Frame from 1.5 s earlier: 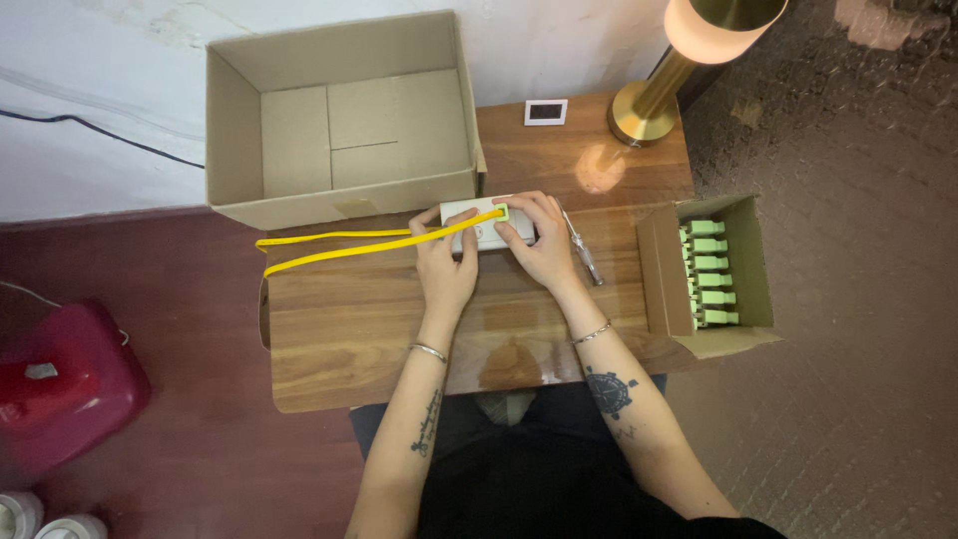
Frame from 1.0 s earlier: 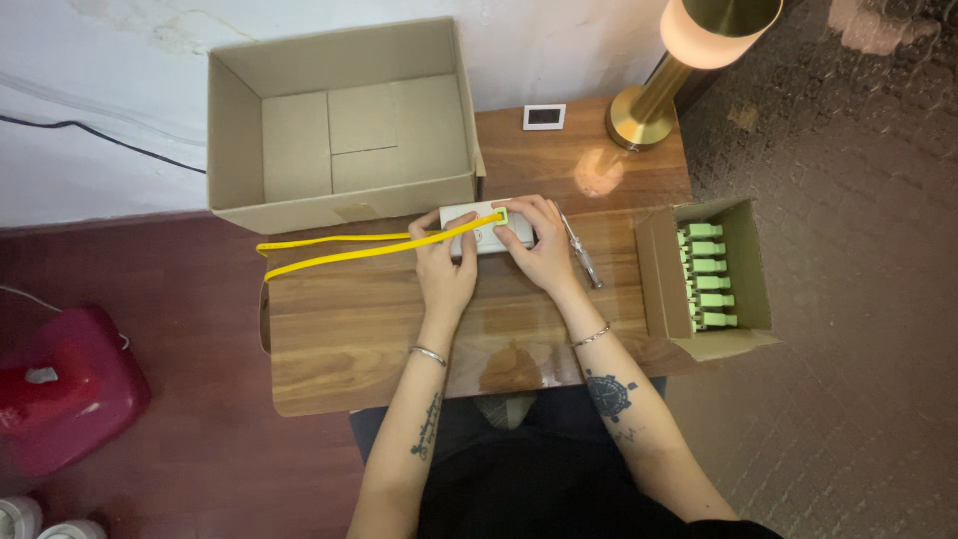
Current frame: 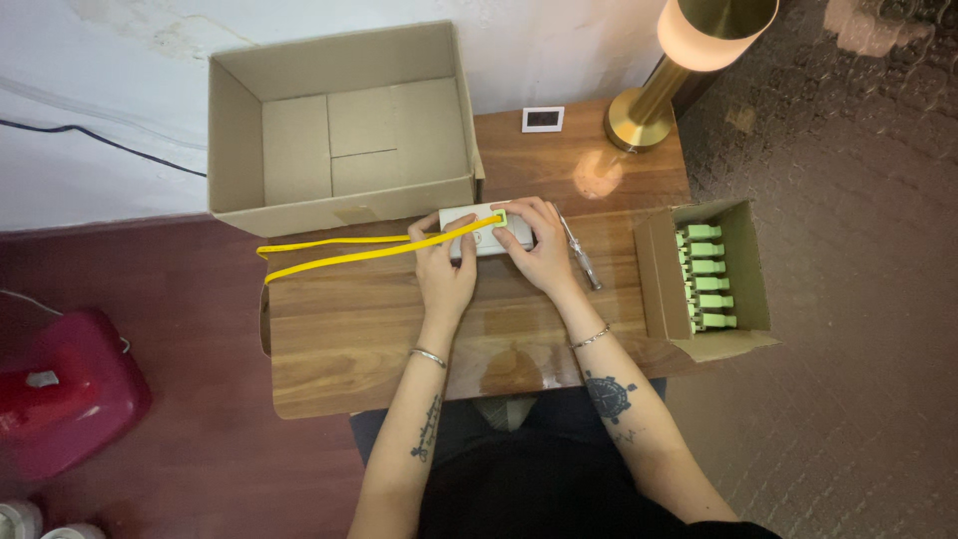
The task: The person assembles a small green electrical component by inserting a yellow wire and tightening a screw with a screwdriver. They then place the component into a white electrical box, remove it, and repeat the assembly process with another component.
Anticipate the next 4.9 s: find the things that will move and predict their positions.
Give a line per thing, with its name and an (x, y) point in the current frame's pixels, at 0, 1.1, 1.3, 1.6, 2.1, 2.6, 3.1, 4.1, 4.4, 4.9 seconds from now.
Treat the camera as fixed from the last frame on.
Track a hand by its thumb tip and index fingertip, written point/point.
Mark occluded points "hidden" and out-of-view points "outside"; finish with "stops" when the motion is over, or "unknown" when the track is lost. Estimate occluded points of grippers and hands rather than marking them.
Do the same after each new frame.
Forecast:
left hand: (466, 232)/(470, 215) (465, 231)/(469, 215) (465, 232)/(469, 215) (474, 236)/(471, 215) (489, 238)/(476, 218) (471, 233)/(464, 212) (473, 229)/(454, 209) (486, 236)/(473, 210) stops

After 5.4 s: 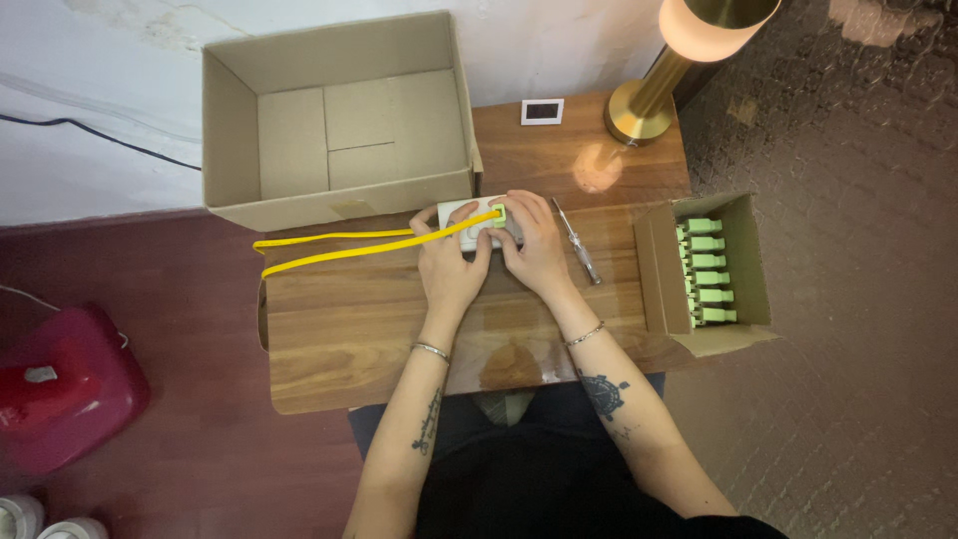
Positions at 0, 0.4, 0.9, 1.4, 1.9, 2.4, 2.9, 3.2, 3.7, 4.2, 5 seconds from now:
green electrical plug: (498, 216) (498, 215) (501, 215) (503, 217) (506, 221) (528, 266) stops
clear-handled screwdriver: (579, 247) (579, 247) (579, 247) (579, 247) (579, 247) (579, 247) (579, 247) (568, 233) (569, 230) (567, 226) (538, 218)
yellow cable: (367, 250) (367, 250) (367, 250) (366, 252) (365, 257) (378, 278) stops
left hand: (484, 230)/(471, 204) (484, 230)/(471, 204) (485, 230)/(472, 204) (485, 230)/(471, 203) (483, 230)/(467, 203) (523, 289)/(519, 279) (527, 282)/(521, 264) (534, 283)/(522, 261) stops
right hand: (483, 227)/(490, 203) (484, 227)/(490, 204) (485, 227)/(490, 205) (485, 227)/(492, 205) (492, 229)/(497, 204) (525, 280)/(528, 258) (544, 278)/(538, 264) (568, 259)/(579, 249) (569, 261)/(586, 257) (558, 253)/(571, 242) (533, 246)/(553, 239)

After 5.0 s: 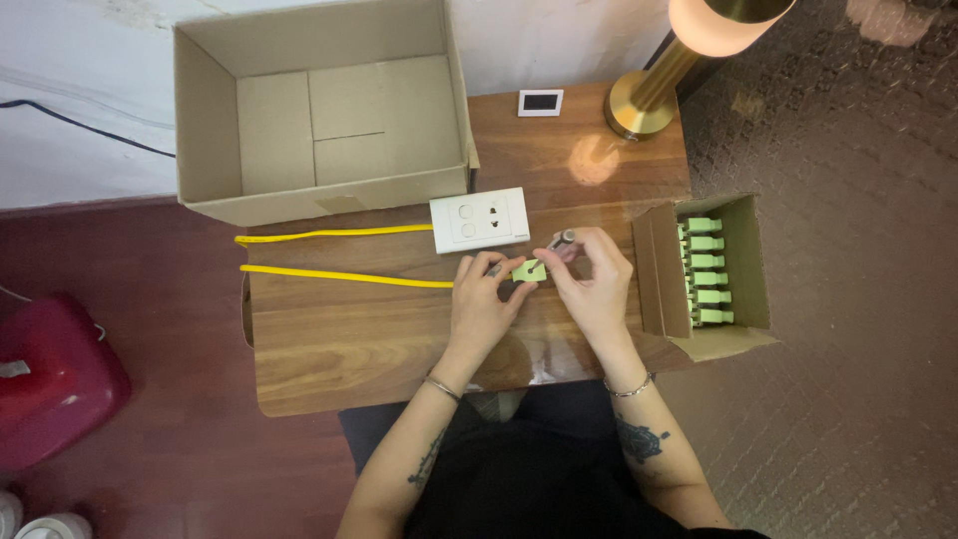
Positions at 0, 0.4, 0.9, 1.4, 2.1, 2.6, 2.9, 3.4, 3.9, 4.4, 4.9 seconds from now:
clear-handled screwdriver: (555, 247) (543, 253) (563, 264) (559, 264) (559, 270) (564, 275) (564, 268) (562, 279) (559, 269) (555, 265) (570, 270)
right hand: (531, 248)/(553, 241) (525, 254)/(530, 241) (545, 269)/(529, 238) (544, 252)/(527, 247) (529, 262)/(527, 251) (519, 270)/(532, 253) (542, 255)/(527, 245) (515, 275)/(529, 255) (524, 269)/(529, 223) (543, 255)/(522, 236) (523, 267)/(531, 251)

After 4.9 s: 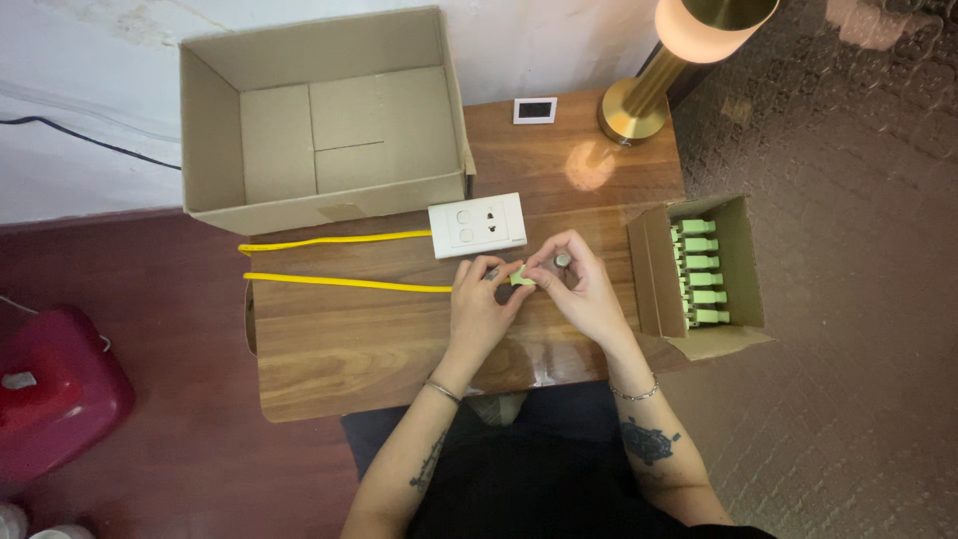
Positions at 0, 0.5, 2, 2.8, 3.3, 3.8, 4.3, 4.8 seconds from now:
clear-handled screwdriver: (555, 262) (538, 256) (540, 258) (539, 258) (542, 263) (555, 261) (580, 233) (575, 231)
right hand: (520, 269)/(528, 254) (533, 263)/(518, 238) (538, 259)/(521, 249) (535, 265)/(524, 231) (522, 273)/(523, 256) (534, 265)/(538, 242) (574, 242)/(583, 243) (569, 256)/(559, 247)

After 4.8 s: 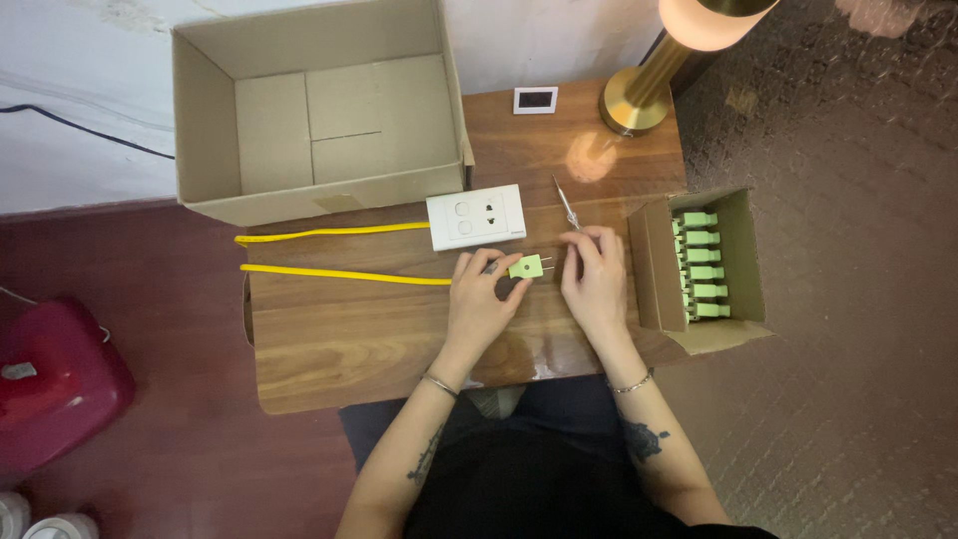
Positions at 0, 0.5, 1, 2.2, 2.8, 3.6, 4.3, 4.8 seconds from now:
green electrical plug: (527, 266) (527, 266) (529, 271) (524, 285) stops
green plug cover: hidden hidden hidden (523, 283) (544, 255) (540, 260) (545, 252) (544, 253)
left hand: (524, 280)/(516, 257) (518, 284)/(515, 258) (520, 287)/(515, 263) (495, 292)/(499, 286) stops
right hand: (568, 248)/(559, 239) (577, 265)/(563, 251) (566, 266)/(552, 255) (525, 294)/(524, 269) (545, 265)/(548, 244) (548, 268)/(536, 258) (549, 267)/(545, 255) (547, 282)/(544, 278)

